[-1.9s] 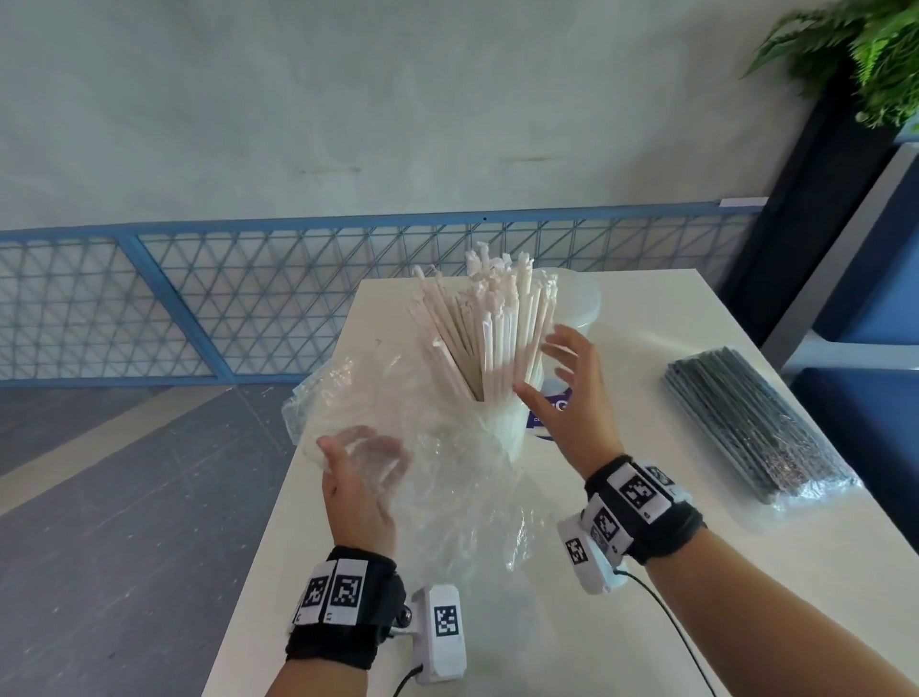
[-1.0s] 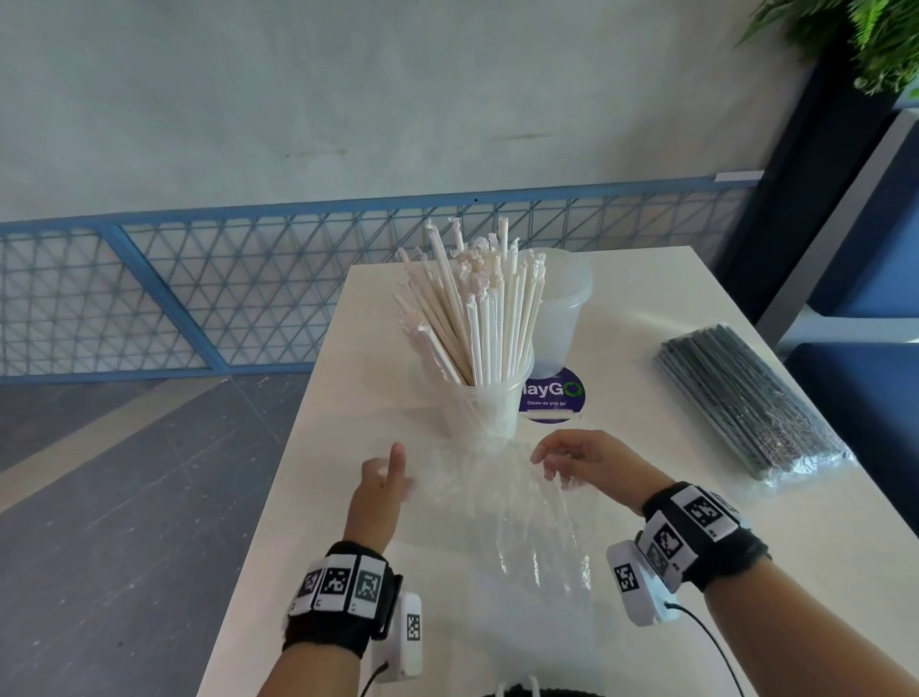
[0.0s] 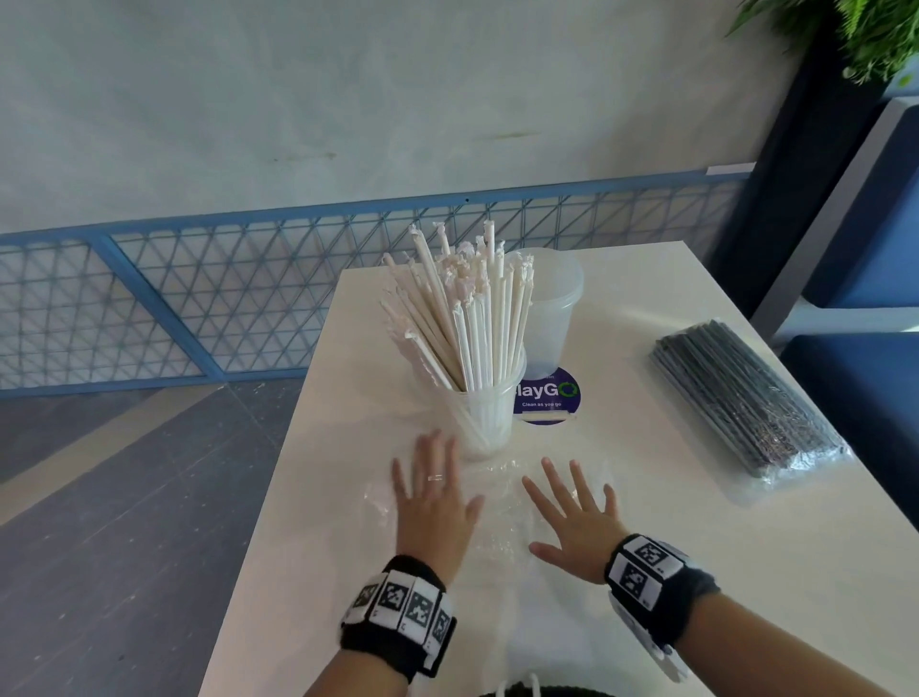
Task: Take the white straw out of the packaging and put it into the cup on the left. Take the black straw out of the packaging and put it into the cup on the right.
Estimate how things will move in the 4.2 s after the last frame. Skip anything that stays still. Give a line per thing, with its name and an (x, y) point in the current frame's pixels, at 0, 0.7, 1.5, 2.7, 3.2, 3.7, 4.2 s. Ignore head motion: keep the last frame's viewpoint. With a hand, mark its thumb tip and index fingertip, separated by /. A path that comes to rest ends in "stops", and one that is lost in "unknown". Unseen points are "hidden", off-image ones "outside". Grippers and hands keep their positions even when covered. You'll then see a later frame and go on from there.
empty clear plastic bag: (495, 532) (512, 544) (509, 527) stops
bunch of white wrapped straws: (465, 316) (465, 316) (467, 317) (464, 340) (461, 330) (463, 328) (472, 335)
left hand: (488, 506)/(456, 461) (481, 599)/(463, 492) (454, 393)/(435, 341) (496, 362)/(461, 267) (478, 358)/(449, 302) (474, 362)/(420, 284) unknown
right hand: (526, 546)/(528, 473) (564, 591)/(563, 478) (471, 376)/(525, 269) (470, 317)/(461, 288) (450, 356)/(466, 285) (462, 325)/(482, 268) unknown

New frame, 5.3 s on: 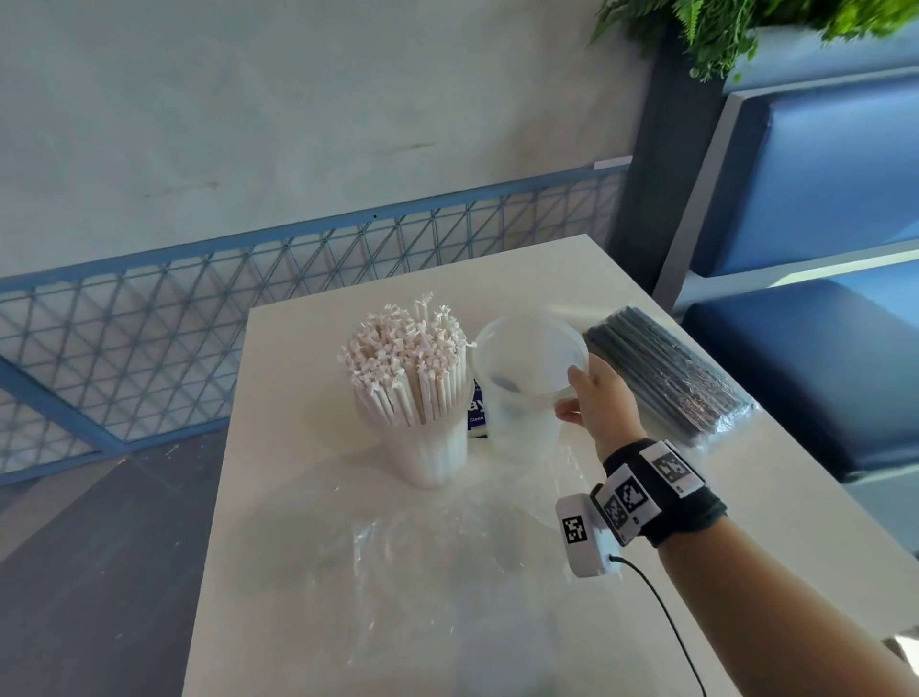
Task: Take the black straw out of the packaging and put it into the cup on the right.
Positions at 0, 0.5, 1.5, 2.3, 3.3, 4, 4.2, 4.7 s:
plastic pack of black straws: (668, 374) (668, 374) (696, 342) (681, 432) (498, 512) (480, 531) (478, 532) (487, 527)

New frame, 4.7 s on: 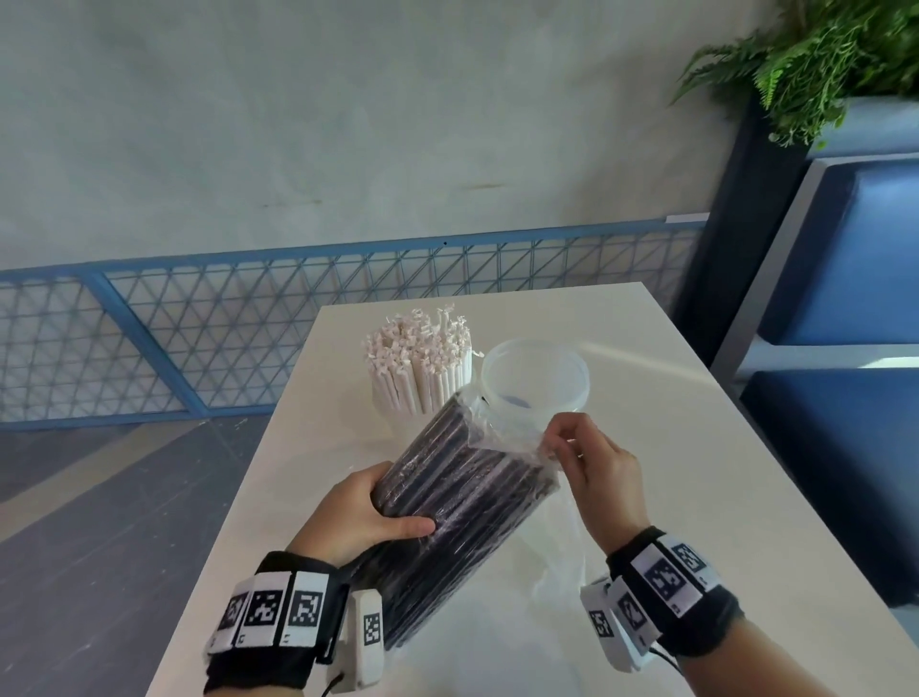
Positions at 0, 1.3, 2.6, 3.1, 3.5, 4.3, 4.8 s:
plastic pack of black straws: (449, 510) (476, 484) (488, 466) (476, 469) (472, 468) (477, 478) (481, 461)
handful of black wrapped straws: hidden hidden hidden hidden hidden (542, 411) (552, 392)
left hand: (441, 532)/(427, 478) (476, 517)/(453, 469) (469, 528)/(450, 470) (458, 533)/(440, 467) (518, 445)/(494, 375) (502, 428)/(485, 404) (497, 497)/(464, 428)
right hand: (554, 431)/(553, 437) (545, 426)/(525, 419) (576, 389)/(578, 383) (531, 432)/(557, 399) (502, 439)/(523, 398) (535, 407)/(535, 386) (537, 389)/(556, 354)

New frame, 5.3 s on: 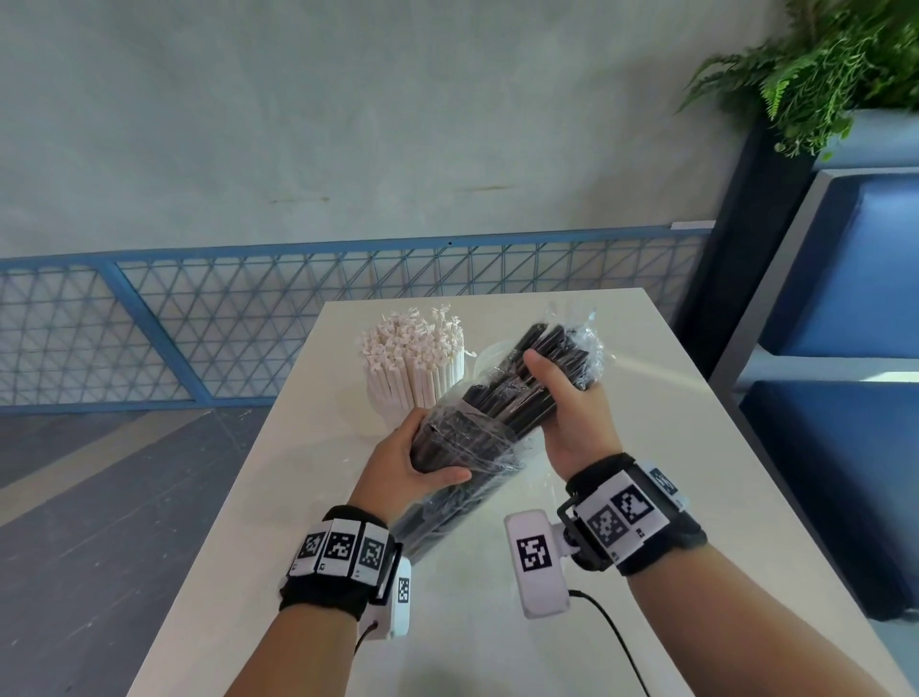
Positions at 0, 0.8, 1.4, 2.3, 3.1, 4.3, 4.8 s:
plastic pack of black straws: (457, 463) (456, 468) (454, 469) (434, 454) (429, 453) (455, 476) (458, 465)
handful of black wrapped straws: (534, 378) (514, 364) (542, 351) (658, 232) (523, 370) stops
left hand: (475, 475)/(455, 419) (458, 410)/(453, 397) (488, 486)/(460, 397) (454, 448)/(432, 409) (448, 446)/(424, 406) (457, 508)/(446, 472) (470, 461)/(429, 392)
right hand: (523, 358)/(525, 349) (509, 362)/(506, 343) (507, 346)/(522, 334) (604, 236)/(623, 233) (521, 342)/(571, 315) (460, 505)/(470, 455) (458, 502)/(475, 445)

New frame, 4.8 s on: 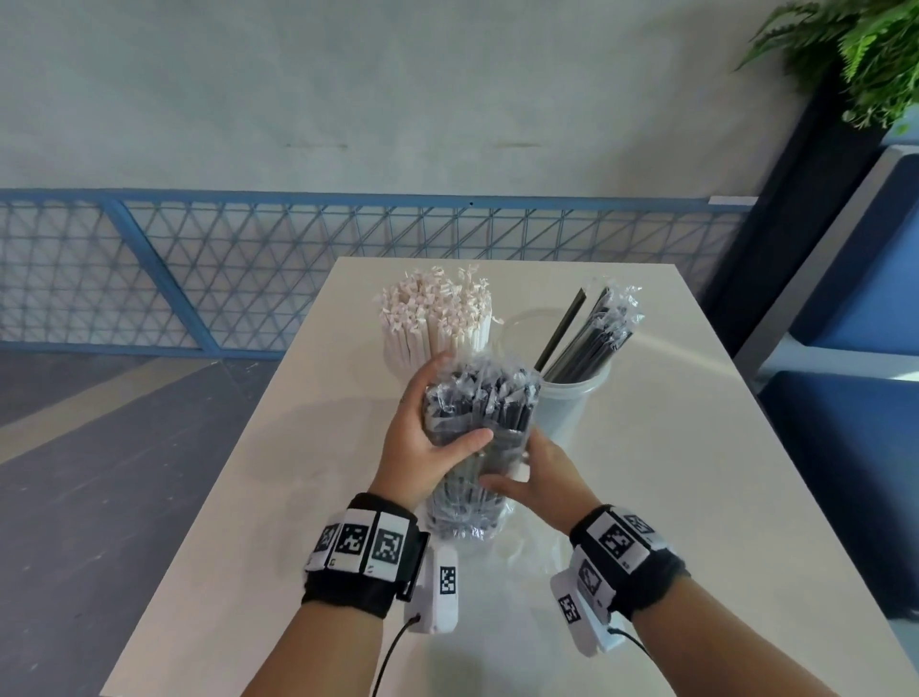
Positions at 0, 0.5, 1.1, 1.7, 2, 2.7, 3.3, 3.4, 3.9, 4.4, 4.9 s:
plastic pack of black straws: (478, 438) (476, 451) (469, 447) (476, 446) (469, 442) (472, 440) (468, 442) (469, 445) (465, 447) stops
handful of black wrapped straws: hidden hidden (541, 387) (560, 363) (589, 338) (602, 325) (634, 227) (597, 263) (579, 317) (564, 323) (564, 332)
left hand: (494, 436)/(454, 359) (477, 465)/(461, 406) (487, 440)/(463, 380) (496, 438)/(477, 380) (486, 436)/(467, 383) (492, 433)/(471, 381) (492, 436)/(468, 380) (492, 435)/(465, 381) (484, 441)/(458, 383) stops
right hand: (476, 477)/(495, 418) (474, 445)/(500, 395) (515, 374)/(532, 352) (512, 367)/(531, 350) (560, 317)/(566, 310) (566, 314)/(570, 311) (582, 228)/(612, 218) (552, 269)/(579, 259) (551, 301)/(620, 255) (542, 322)/(558, 295) (494, 398)/(502, 399)

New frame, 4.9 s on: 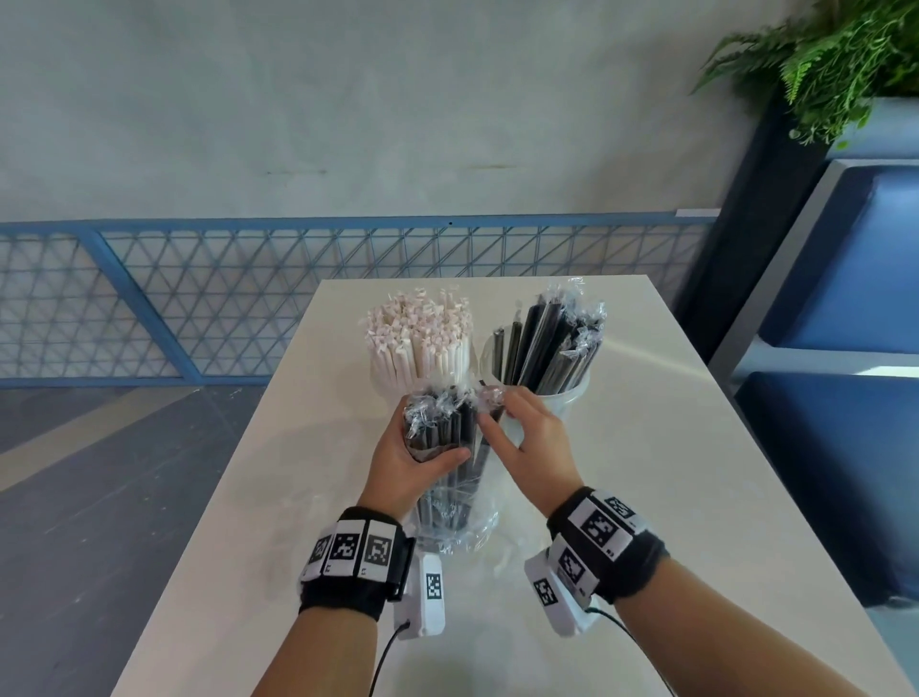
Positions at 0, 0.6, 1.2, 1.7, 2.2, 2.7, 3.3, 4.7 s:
plastic pack of black straws: (448, 464) (455, 470) (447, 471) (451, 463) (450, 460) (450, 457) (442, 460) (473, 465)
handful of black wrapped straws: hidden hidden (534, 382) (547, 368) (576, 338) (600, 279) (552, 346) (537, 357)
left hand: (469, 454)/(442, 400) (467, 478)/(457, 434) (457, 459)/(449, 441) (466, 434)/(457, 416) (464, 434)/(452, 414) (466, 429)/(452, 415) (459, 436)/(446, 421) (504, 484)/(489, 430)
right hand: (479, 412)/(487, 412) (442, 450)/(459, 419) (517, 347)/(516, 355) (552, 303)/(554, 309) (588, 269)/(585, 275) (592, 217)/(610, 212) (519, 351)/(543, 337) (447, 431)/(455, 417)

